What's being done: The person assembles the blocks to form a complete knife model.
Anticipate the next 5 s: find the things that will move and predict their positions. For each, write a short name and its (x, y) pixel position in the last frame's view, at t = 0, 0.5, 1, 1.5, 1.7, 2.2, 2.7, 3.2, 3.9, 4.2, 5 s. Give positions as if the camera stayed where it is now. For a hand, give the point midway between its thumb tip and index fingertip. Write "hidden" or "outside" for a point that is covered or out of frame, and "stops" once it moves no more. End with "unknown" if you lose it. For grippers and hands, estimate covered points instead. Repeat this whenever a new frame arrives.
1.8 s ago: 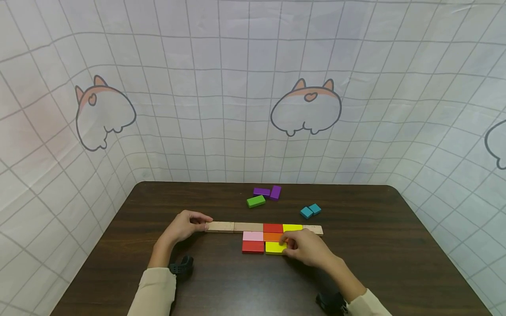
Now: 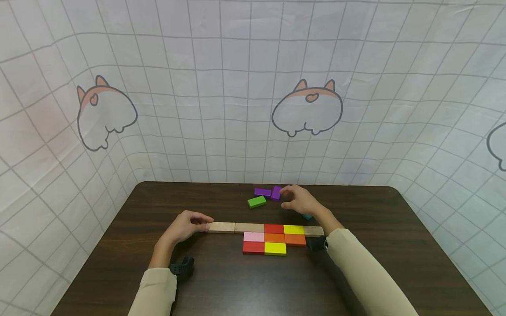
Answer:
purple rectangular block: (276, 192) (277, 193) (277, 195) (278, 201) (279, 202) (284, 206) (295, 224) (305, 242) (306, 249) (305, 249) (299, 250)
right hand: (279, 198) (276, 191) (275, 192) (280, 200) (281, 200) (286, 204) (297, 221) (307, 239) (308, 246) (309, 247) (304, 246)

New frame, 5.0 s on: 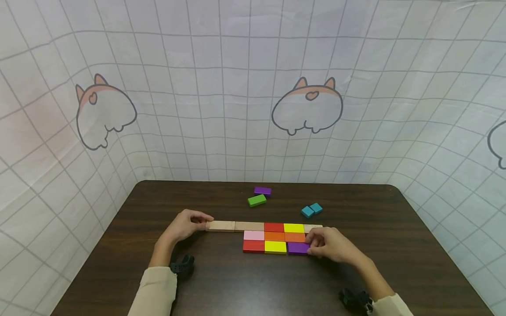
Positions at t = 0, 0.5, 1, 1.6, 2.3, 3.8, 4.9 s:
green rectangular block: (257, 200) (257, 200) (257, 200) (257, 200) (257, 200) (259, 208) (277, 230)

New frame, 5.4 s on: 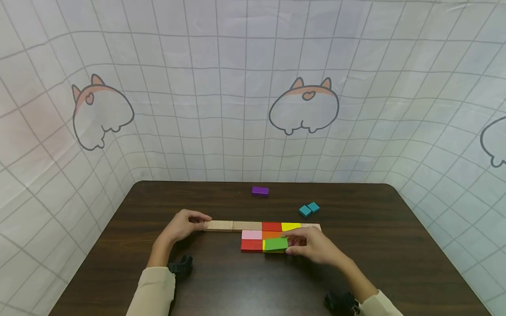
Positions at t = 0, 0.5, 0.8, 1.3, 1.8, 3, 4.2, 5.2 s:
green rectangular block: (276, 244) (272, 256) (271, 257) (271, 259) (264, 258) (252, 256) stops
right hand: (281, 241) (277, 252) (276, 254) (276, 255) (271, 255) (259, 253) (273, 217) (266, 189)

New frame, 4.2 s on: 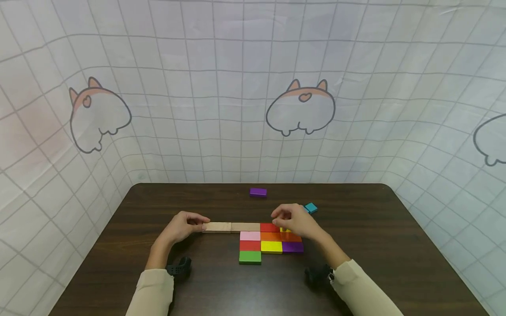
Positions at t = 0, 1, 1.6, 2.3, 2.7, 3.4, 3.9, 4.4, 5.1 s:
purple rectangular block: (258, 192) (258, 192) (258, 193) (261, 204) (263, 201) (274, 216) (283, 238) (281, 255) (278, 255)
right hand: (271, 218) (264, 190) (261, 193) (265, 201) (266, 200) (277, 216) (286, 235) (284, 252) (281, 253)

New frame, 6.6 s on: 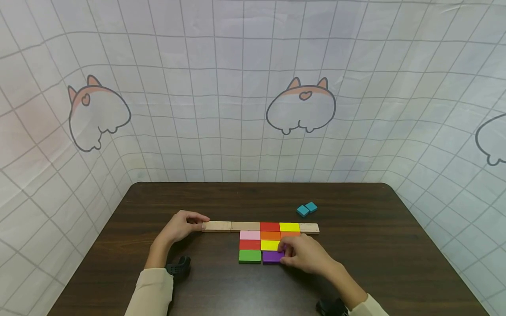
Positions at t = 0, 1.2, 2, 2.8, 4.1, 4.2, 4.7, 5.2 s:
small teal square block: (311, 206) (311, 206) (311, 206) (316, 208) (317, 238) (316, 239) (314, 240) (311, 237)
right hand: (278, 253) (296, 226) (311, 203) (315, 205) (316, 235) (315, 236) (314, 237) (311, 234)

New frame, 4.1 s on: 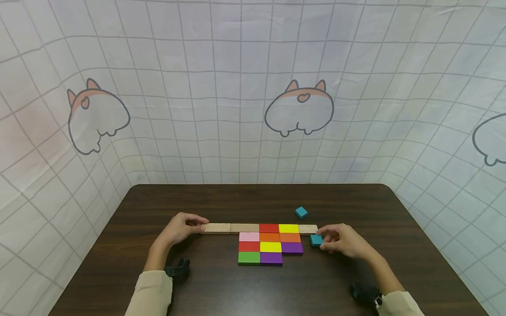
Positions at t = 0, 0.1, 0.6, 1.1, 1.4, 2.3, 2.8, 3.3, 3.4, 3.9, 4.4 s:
small teal square block: (316, 240) (315, 240) (314, 241) (310, 239) (307, 238) stops
small teal square block: (301, 212) (301, 212) (301, 212) (301, 212) (301, 212) (301, 212) (301, 212) (301, 212) (301, 213) (306, 208) (306, 230)
right hand: (315, 237) (314, 238) (313, 238) (310, 236) (307, 235) (306, 232) (307, 211) (301, 209) (301, 209) (305, 208) (307, 229)

